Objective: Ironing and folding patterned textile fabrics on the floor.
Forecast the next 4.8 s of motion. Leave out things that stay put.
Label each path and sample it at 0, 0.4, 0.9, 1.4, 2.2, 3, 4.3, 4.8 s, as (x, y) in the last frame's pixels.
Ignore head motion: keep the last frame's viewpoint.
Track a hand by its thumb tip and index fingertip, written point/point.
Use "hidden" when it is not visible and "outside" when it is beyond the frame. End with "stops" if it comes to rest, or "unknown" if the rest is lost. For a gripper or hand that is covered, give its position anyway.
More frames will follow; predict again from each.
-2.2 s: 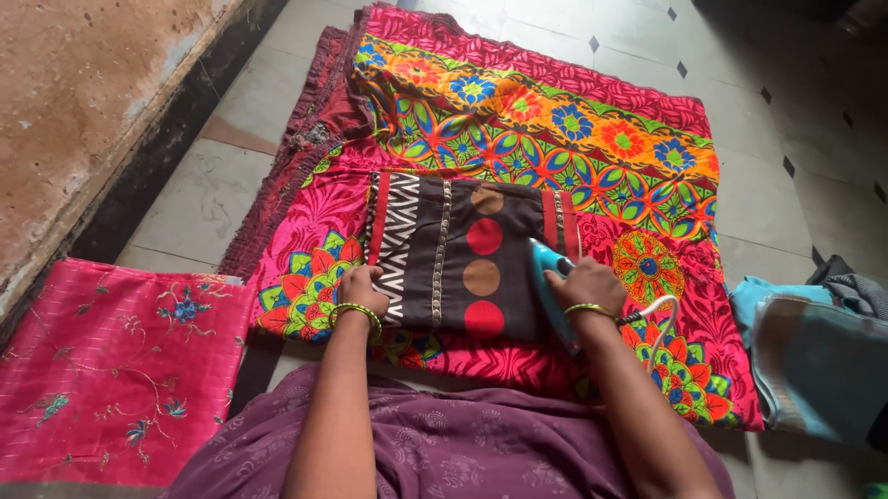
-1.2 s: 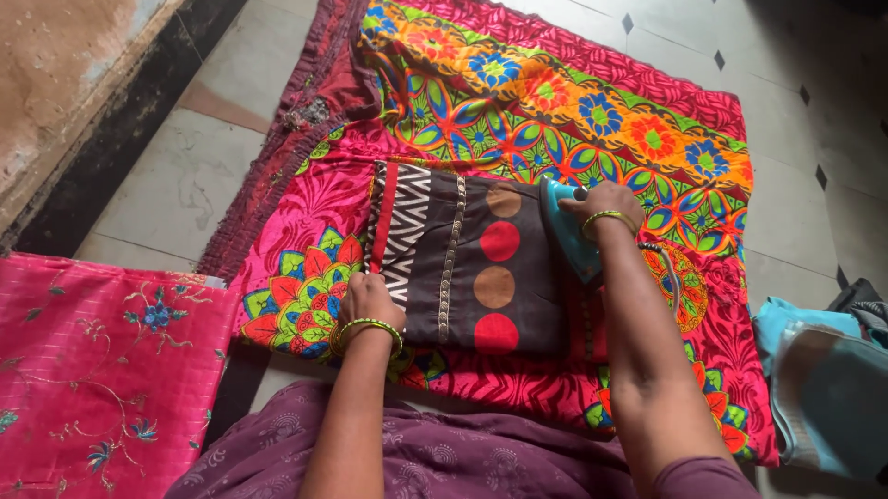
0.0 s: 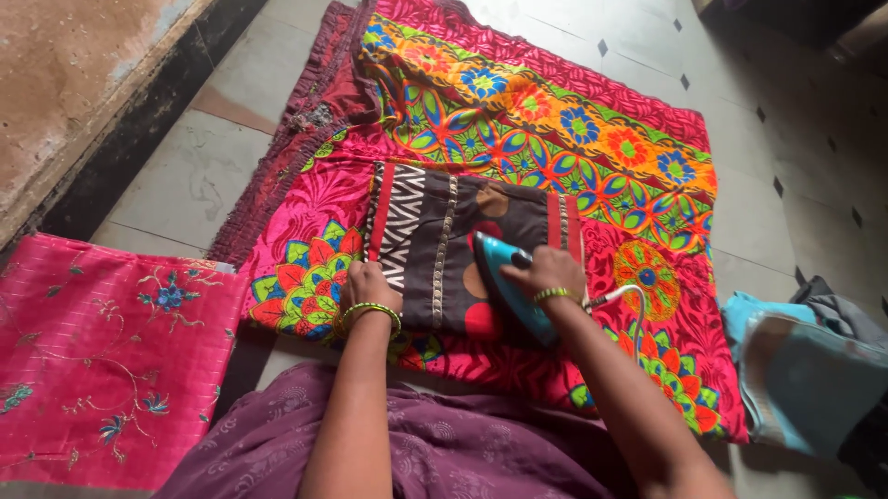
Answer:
turquoise electric iron: (511, 283) (495, 212) (490, 279) (465, 331) (413, 210) (414, 336) (465, 327) (491, 294)
left hand: (387, 291)/(379, 269) (388, 291)/(376, 272) (387, 289)/(371, 275) (385, 288)/(371, 274) (377, 290)/(369, 277) (335, 263)/(309, 236) (381, 281)/(375, 261) (429, 296)/(401, 247)
right hand: (500, 274)/(536, 267) (482, 188)/(517, 183) (472, 270)/(503, 261) (452, 335)/(484, 314) (393, 196)/(423, 183) (377, 353)/(407, 330) (450, 328)/(477, 307) (476, 290)/(513, 282)

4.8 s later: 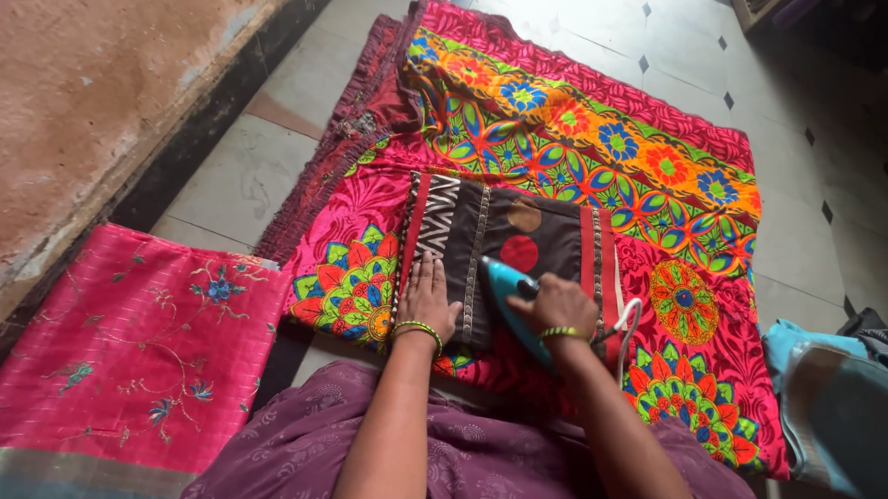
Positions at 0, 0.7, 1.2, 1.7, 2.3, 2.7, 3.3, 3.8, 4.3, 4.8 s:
turquoise electric iron: (522, 305) (551, 245) (585, 354) (577, 258) (584, 248) (602, 348) (608, 282) (590, 241) (561, 325) (542, 324)
left hand: (459, 304)/(433, 255) (473, 307)/(434, 259) (476, 308)/(447, 257) (492, 317)/(479, 275) (490, 319)/(478, 278) (492, 322)/(479, 281) (495, 320)/(483, 279) (495, 320)/(482, 278) (485, 304)/(468, 273) (455, 295)/(441, 261)
right hand: (507, 300)/(544, 294) (535, 237)/(574, 221) (575, 356)/(607, 339) (559, 244)/(600, 246) (566, 232)/(603, 224) (589, 342)/(620, 333) (593, 264)/(636, 272) (572, 228)/(603, 222) (546, 328)/(578, 312) (522, 320)/(558, 310)

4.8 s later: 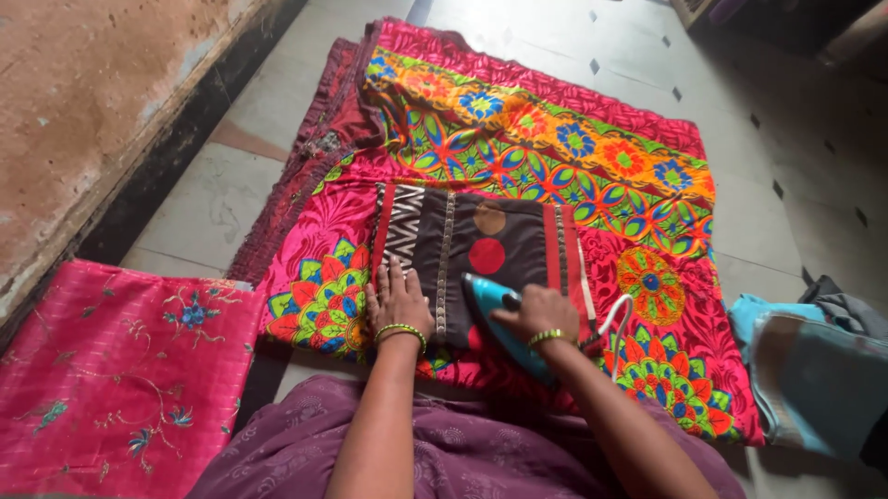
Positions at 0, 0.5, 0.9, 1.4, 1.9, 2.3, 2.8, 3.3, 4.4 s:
turquoise electric iron: (511, 320) (487, 225) (477, 251) (451, 348) (412, 250) (415, 216) (410, 320) (468, 324) (630, 331)
left hand: (426, 300)/(410, 268) (424, 297)/(410, 263) (421, 296)/(407, 265) (381, 260)/(371, 239) (368, 265)/(358, 245) (359, 261)/(346, 238) (339, 249)/(331, 222) (404, 256)/(399, 230) (467, 382)/(470, 310)
right hand: (491, 317)/(525, 305) (467, 209)/(504, 201) (455, 247)/(476, 224) (433, 362)/(458, 338) (395, 242)/(432, 232) (391, 205)/(418, 188) (384, 325)/(406, 300) (445, 328)/(476, 311) (635, 314)/(670, 336)

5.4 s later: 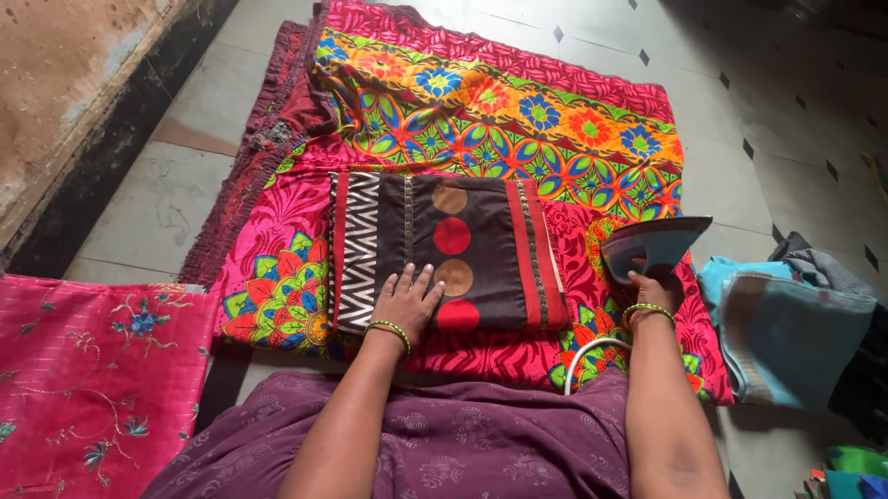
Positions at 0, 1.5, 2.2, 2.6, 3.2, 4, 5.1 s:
turquoise electric iron: (649, 249) (684, 241) (657, 234) (663, 219) (497, 256) (504, 311) (470, 293)
folded dark brown saree with dots and red border: (443, 254) (480, 276) (460, 268) (461, 267) (448, 264) stops
left hand: (420, 310)/(440, 281) (388, 216)/(381, 166) (391, 282)/(363, 282) (383, 286)/(367, 284) (363, 287)/(355, 282) (356, 286)/(339, 281) (421, 270)/(405, 239)
right hand: (630, 270)/(645, 260) (597, 204)/(605, 174) (659, 249)/(684, 263) (648, 240)/(677, 238) (486, 261)/(520, 246) (499, 319)/(522, 292) (457, 276)/(496, 270)

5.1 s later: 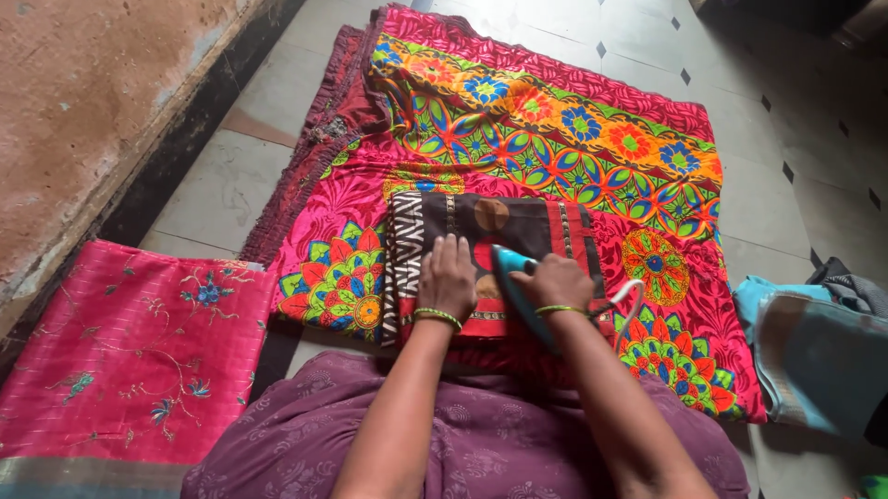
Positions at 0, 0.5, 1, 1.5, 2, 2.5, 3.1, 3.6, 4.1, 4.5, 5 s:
turquoise electric iron: (524, 291) (561, 274) (565, 227) (573, 300) (524, 257) (459, 207) (455, 288) (618, 295) (717, 243) (695, 262) (721, 257)
left hand: (473, 268)/(460, 238) (482, 294)/(456, 256) (481, 294)/(456, 254) (473, 285)/(449, 248) (454, 275)/(420, 237) (444, 265)/(414, 224) (403, 219)/(384, 185) (486, 299)/(464, 261) (496, 298)/(474, 262) (502, 301)/(480, 268) (515, 349)/(504, 308)
right hand: (508, 276)/(545, 273) (545, 259)/(583, 265) (555, 211)/(595, 216) (553, 292)/(590, 283) (506, 253)/(542, 251) (444, 208)/(479, 195) (439, 306)/(467, 284) (590, 279)/(627, 284) (682, 260)/(694, 259) (660, 283)/(681, 280) (727, 475)/(728, 465)

